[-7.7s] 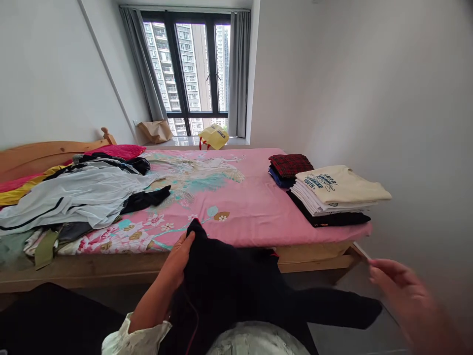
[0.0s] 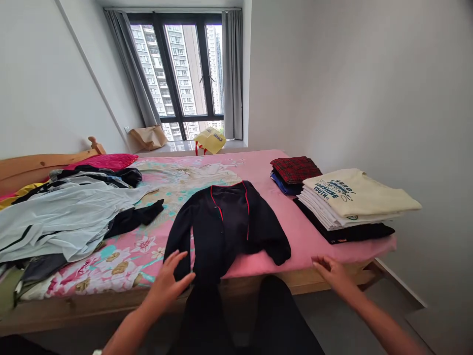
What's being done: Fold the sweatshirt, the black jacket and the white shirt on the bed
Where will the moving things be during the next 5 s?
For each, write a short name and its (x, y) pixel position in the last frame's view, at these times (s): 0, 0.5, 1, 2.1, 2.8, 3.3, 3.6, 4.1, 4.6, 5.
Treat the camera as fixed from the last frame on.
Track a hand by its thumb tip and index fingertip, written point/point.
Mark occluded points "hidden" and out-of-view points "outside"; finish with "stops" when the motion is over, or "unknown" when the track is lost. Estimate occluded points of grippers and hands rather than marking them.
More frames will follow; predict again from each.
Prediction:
left hand: (190, 272)/(186, 254) (195, 269)/(194, 265) (154, 291)/(149, 286) (233, 271)/(237, 260) (236, 266)/(239, 263) (237, 260)/(238, 254) (237, 260)/(236, 255) (240, 257)/(236, 254) (240, 257)/(238, 252) (236, 257)/(235, 248)
right hand: (314, 262)/(313, 260) (275, 248)/(276, 255) (311, 243)/(313, 242) (243, 256)/(244, 257) (246, 260)/(243, 260) (246, 258)/(242, 259) (245, 258)/(242, 259) (244, 259)/(242, 260) (246, 259)/(243, 260) (249, 251)/(248, 254)

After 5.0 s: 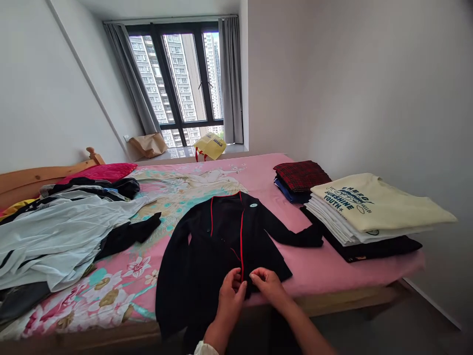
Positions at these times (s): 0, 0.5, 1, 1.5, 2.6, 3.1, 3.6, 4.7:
black jacket with red trim: (224, 251) (224, 252) (226, 250) (224, 255) hidden (239, 266) (217, 172) (244, 346)
left hand: (242, 286)/(240, 273) (175, 323)/(173, 303) unknown
right hand: (256, 277)/(255, 280) (294, 280)/(292, 268) (285, 265)/(282, 256) (281, 268)/(280, 258) unknown

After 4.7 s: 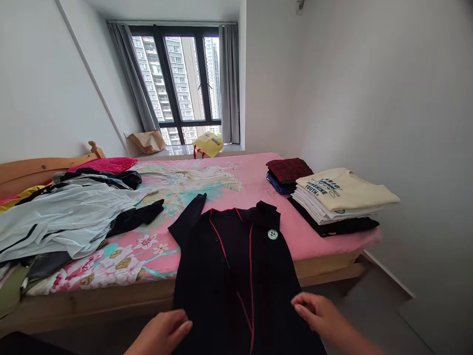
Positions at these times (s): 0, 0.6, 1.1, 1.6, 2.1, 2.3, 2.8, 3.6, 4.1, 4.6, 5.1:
black jacket with red trim: (235, 281) (239, 275) (237, 273) (239, 268) (236, 266) (237, 268) (237, 267) (238, 273) (238, 274) stops
left hand: (191, 321)/(183, 338) (221, 241)/(217, 246) (224, 241)/(220, 248) (230, 232)/(230, 235) (232, 254)/(232, 239) (233, 255)/(232, 240) (232, 267)/(236, 263) (244, 289)/(247, 292) (249, 318)/(247, 311) (250, 327)/(252, 318) (252, 331)/(253, 330)
right hand: (298, 309)/(294, 313) (250, 236)/(254, 237) (252, 226)/(253, 231) (251, 228)/(249, 227) (238, 267)/(237, 273) (239, 262)/(239, 266) (242, 274)/(244, 278) (254, 271)/(254, 269) (253, 258)/(256, 256) (253, 258)/(256, 255) (255, 264)/(256, 253)

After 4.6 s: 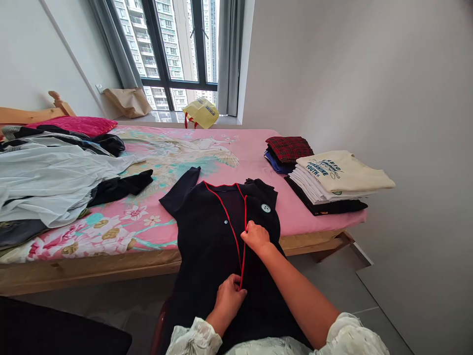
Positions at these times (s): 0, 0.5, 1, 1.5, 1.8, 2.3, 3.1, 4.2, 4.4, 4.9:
left hand: (241, 292)/(242, 284) (243, 295)/(244, 295) (243, 295)/(243, 296) (235, 267)/(241, 267) (235, 266)/(240, 267) (236, 270)/(233, 270) (237, 269)/(230, 268) (230, 253)/(233, 250) (231, 244)/(236, 244) (232, 243)/(233, 246)
right hand: (247, 233)/(249, 229) (248, 238)/(250, 228) (234, 264)/(242, 257) (246, 269)/(245, 270) (246, 269)/(246, 271) (243, 269)/(240, 272) (240, 273)/(240, 273) (240, 248)/(239, 248) (240, 247)/(238, 248) (241, 245)/(236, 245)

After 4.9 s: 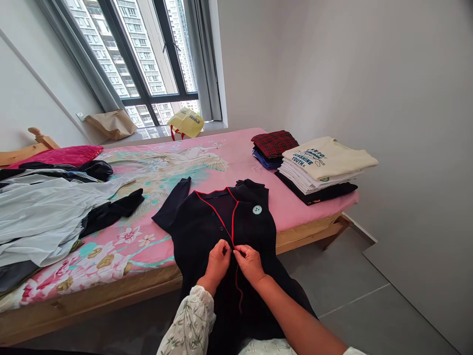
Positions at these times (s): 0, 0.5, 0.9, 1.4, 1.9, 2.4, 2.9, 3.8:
black jacket with red trim: (229, 254) (228, 253) (228, 254) (228, 254) (226, 248) (224, 242) (222, 244) (222, 240)
left hand: (228, 250)/(229, 253) (229, 253)/(228, 252) (227, 252)/(226, 251) (226, 252)/(226, 250) (219, 235)/(223, 229) (220, 230)/(219, 227) (220, 231)/(218, 228) (221, 227)/(217, 227)
right hand: (237, 250)/(233, 250) (234, 253)/(234, 253) (235, 253)/(234, 254) (235, 242)/(237, 249) (226, 231)/(231, 229) (229, 225)/(230, 228) (228, 229)/(226, 230) (226, 226)/(225, 228)

